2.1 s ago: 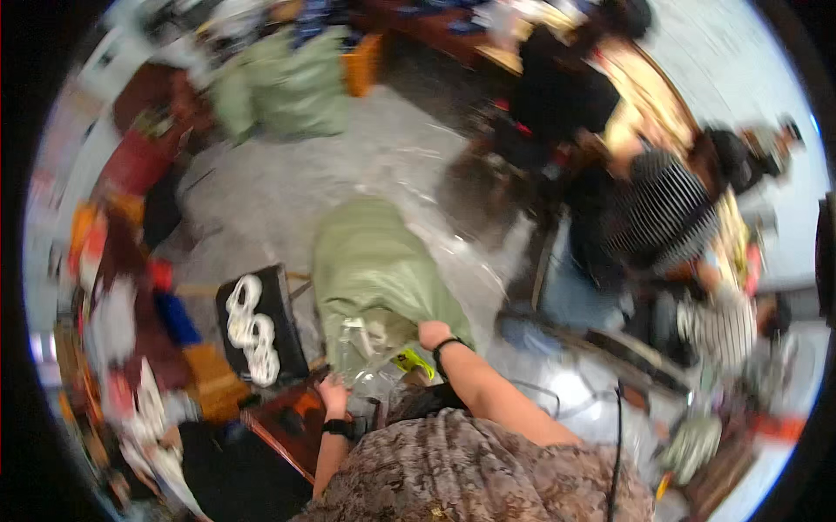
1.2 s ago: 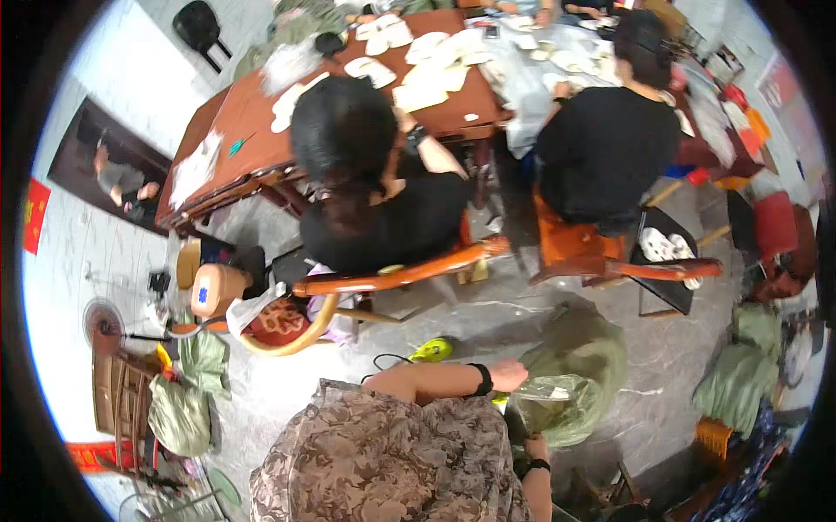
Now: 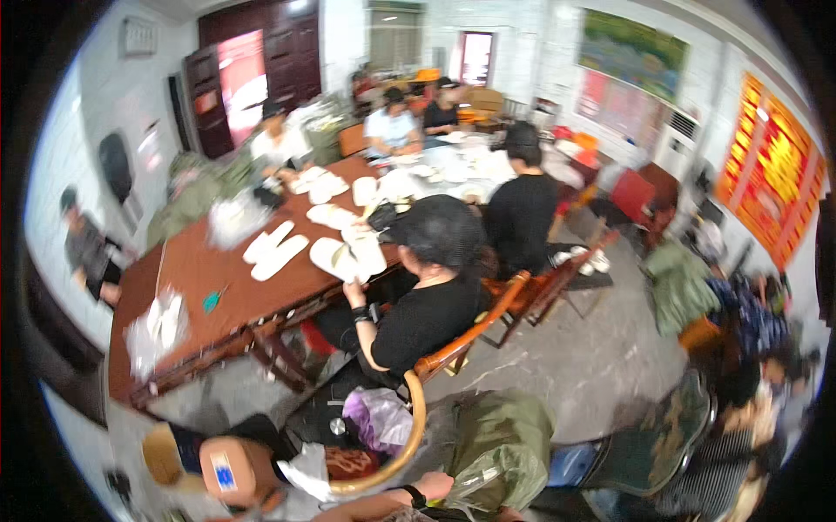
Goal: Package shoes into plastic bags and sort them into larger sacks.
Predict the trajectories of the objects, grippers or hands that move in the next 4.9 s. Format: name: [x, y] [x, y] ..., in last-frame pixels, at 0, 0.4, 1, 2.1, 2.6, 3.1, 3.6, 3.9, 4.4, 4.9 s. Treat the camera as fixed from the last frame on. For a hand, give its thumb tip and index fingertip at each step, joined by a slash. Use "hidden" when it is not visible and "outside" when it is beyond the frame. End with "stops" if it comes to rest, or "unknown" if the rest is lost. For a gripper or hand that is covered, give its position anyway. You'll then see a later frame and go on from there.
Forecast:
filled green woven sack: [503, 450] [477, 475] outside outside outside outside outside outside outside outside
left hand: [448, 487]/[445, 486] [386, 493]/[386, 486] outside outside outside outside [152, 496]/[155, 497] [155, 486]/[160, 487] [185, 502]/[189, 502] outside
right hand: [503, 503]/[509, 501] outside outside outside outside outside outside outside outside outside

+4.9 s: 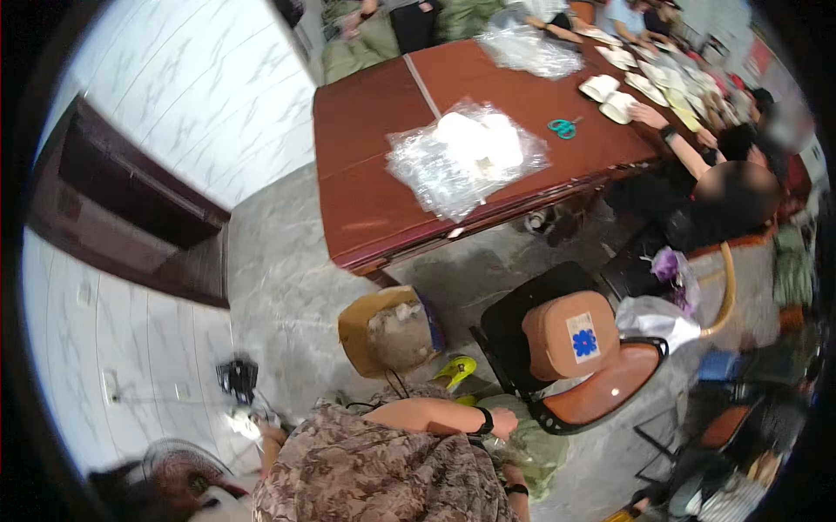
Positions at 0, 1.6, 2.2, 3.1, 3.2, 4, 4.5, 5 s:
filled green woven sack: [529, 446] [507, 452] [439, 435] [311, 370] [307, 366] [240, 255] [265, 199] [300, 212]
left hand: [508, 441]/[507, 434] [471, 427]/[483, 424] [402, 420]/[411, 425] [279, 334]/[290, 336] [276, 331]/[287, 333] [223, 229]/[233, 233] [245, 198]/[247, 198] [282, 199]/[285, 199]
right hand: [502, 474]/[505, 467] [468, 462]/[469, 454] [378, 452]/[378, 453] [279, 384]/[281, 386] [275, 379]/[277, 380] [233, 293]/[236, 296] [290, 218]/[296, 212] [295, 253]/[304, 252]

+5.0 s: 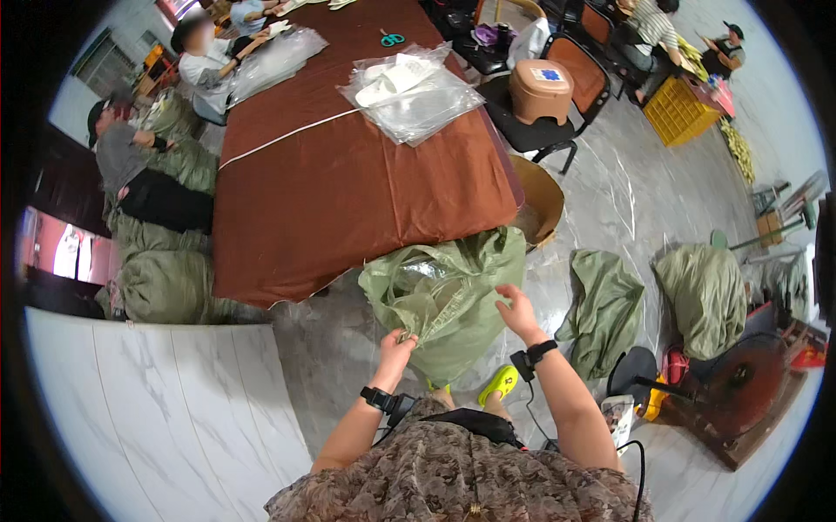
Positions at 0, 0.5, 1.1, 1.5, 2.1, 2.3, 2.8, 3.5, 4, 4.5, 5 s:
filled green woven sack: [444, 298] [469, 295] [460, 315] [456, 334] [468, 322] [464, 306] [462, 294] [504, 299] [513, 283] [500, 282] [500, 282]
left hand: [415, 338]/[415, 334] [429, 324]/[423, 320] [415, 438]/[409, 434] [407, 447]/[402, 448] [440, 399]/[434, 396] [430, 369]/[426, 365] [441, 344]/[440, 342] [508, 326]/[502, 329] [504, 298]/[482, 283] [538, 305]/[534, 291] [516, 330]/[509, 321]
right hand: [499, 305]/[499, 289] [557, 343]/[555, 343] [532, 301]/[544, 272] [512, 301]/[512, 289] [554, 250]/[544, 244] [534, 231]/[525, 228] [532, 267]/[528, 264] [596, 292]/[588, 291] [591, 288]/[586, 278] [586, 333]/[586, 331] [577, 317]/[578, 321]

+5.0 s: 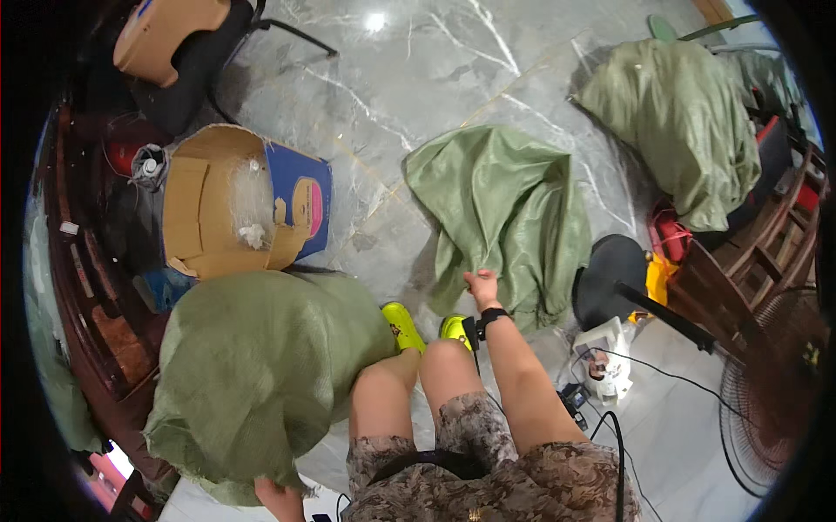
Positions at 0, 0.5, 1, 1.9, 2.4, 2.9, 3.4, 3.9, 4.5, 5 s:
empty green woven sack: [503, 219] [573, 344] hidden hidden hidden hidden hidden hidden hidden hidden
left hand: [281, 471]/[268, 460] outside/[266, 504] outside/[269, 511] unknown
right hand: [464, 272]/[473, 271] [636, 299]/[617, 280] unknown

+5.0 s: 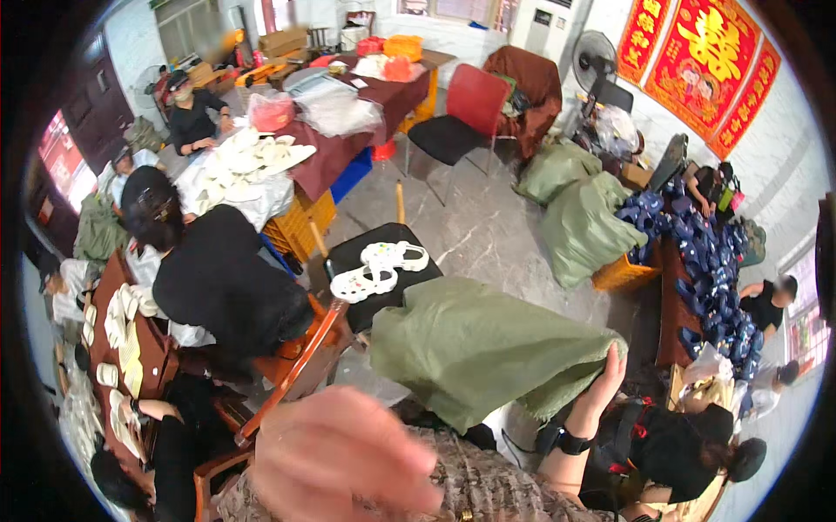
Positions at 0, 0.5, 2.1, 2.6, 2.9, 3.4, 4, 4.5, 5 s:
empty green woven sack: [483, 350] [565, 267] [430, 124] [408, 114] [388, 149] [359, 171] [351, 199] [362, 218] [352, 204]
left hand: outside/[413, 511] [547, 173]/[537, 107] [421, 193]/[416, 190] [453, 171]/[449, 170] [442, 211]/[437, 211] [441, 190]/[444, 202] [426, 179]/[430, 180] [421, 191]/[429, 192] [420, 209]/[427, 215]
right hand: [617, 347]/[614, 338] [649, 235]/[646, 233] [433, 69]/[416, 66] [354, 68]/[343, 66] [337, 102]/[331, 110] [303, 140]/[300, 144] [288, 215]/[284, 221] [308, 240]/[295, 252] [320, 218]/[313, 229]

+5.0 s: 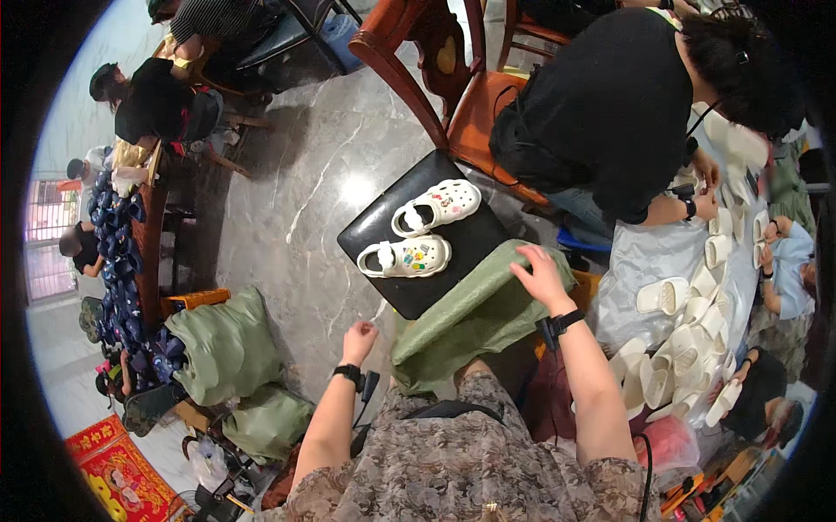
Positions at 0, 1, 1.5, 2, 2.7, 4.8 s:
white clog with charms: [436, 207] [423, 198] [510, 243] [514, 237] [502, 240] [493, 245]
white clog with charms: [405, 257] [394, 261] [392, 270] [395, 275] [390, 288] [377, 333]
left hand: [378, 332]/[371, 326] [380, 280]/[377, 280] [375, 285]/[374, 287] [379, 290]/[378, 290] [377, 304]/[376, 305] [401, 369]/[395, 345]
right hand: [517, 266]/[521, 246] [436, 210]/[448, 197] [531, 267]/[541, 254] [544, 270]/[559, 258] [521, 273]/[542, 251] [416, 351]/[421, 332]

